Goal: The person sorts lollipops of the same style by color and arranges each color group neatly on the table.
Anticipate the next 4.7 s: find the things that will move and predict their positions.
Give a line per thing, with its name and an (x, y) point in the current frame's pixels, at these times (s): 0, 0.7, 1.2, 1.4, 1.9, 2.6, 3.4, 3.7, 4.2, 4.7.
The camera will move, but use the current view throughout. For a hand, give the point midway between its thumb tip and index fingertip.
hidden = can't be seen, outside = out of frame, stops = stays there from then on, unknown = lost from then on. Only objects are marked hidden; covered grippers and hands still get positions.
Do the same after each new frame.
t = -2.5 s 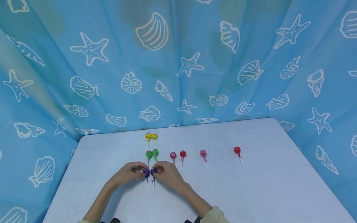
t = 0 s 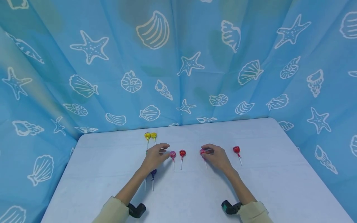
pink lollipop: (173, 155) (174, 155) (174, 154) (175, 151) (172, 139) (168, 134) stops
pink lollipop: (202, 154) (203, 153) (203, 153) (202, 153) (203, 153) (203, 154) (203, 154) (201, 149) (189, 139) (181, 137)
left hand: (173, 148) (178, 151) (179, 149) (179, 146) (176, 136) (171, 130) stops
right hand: (204, 149) (204, 150) (204, 150) (204, 150) (204, 150) (204, 150) (204, 150) (203, 145) (192, 136) (184, 134)

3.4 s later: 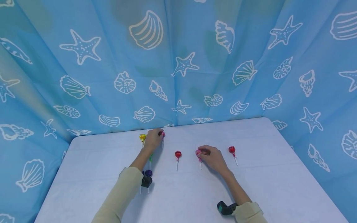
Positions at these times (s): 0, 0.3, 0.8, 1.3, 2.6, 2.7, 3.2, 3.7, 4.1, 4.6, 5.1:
pink lollipop: (199, 154) (197, 149) (185, 140) (176, 138) (171, 136) stops
left hand: (167, 132) (167, 133) (166, 132) (167, 133) (167, 132) (167, 132) (168, 130) (174, 136) (179, 141) (183, 148) (184, 150)
right hand: (200, 150) (198, 145) (187, 136) (179, 134) (174, 133) (174, 133) (174, 132) (178, 134) (185, 136) (201, 143) (224, 143)

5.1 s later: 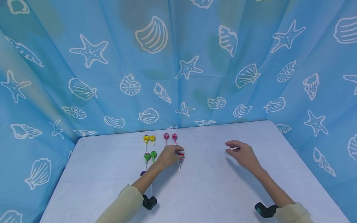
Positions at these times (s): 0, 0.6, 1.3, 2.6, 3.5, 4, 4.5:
red lollipop: (182, 157) (182, 156) (175, 153) (167, 152) stops
red lollipop: (235, 153) (235, 153) (234, 153) (233, 153) (197, 149) (180, 153) (176, 154)
left hand: (187, 152) (186, 153) (179, 150) (170, 148) stops
right hand: (227, 146) (234, 149) (235, 149) (234, 149) (199, 145) (182, 149) (178, 150)

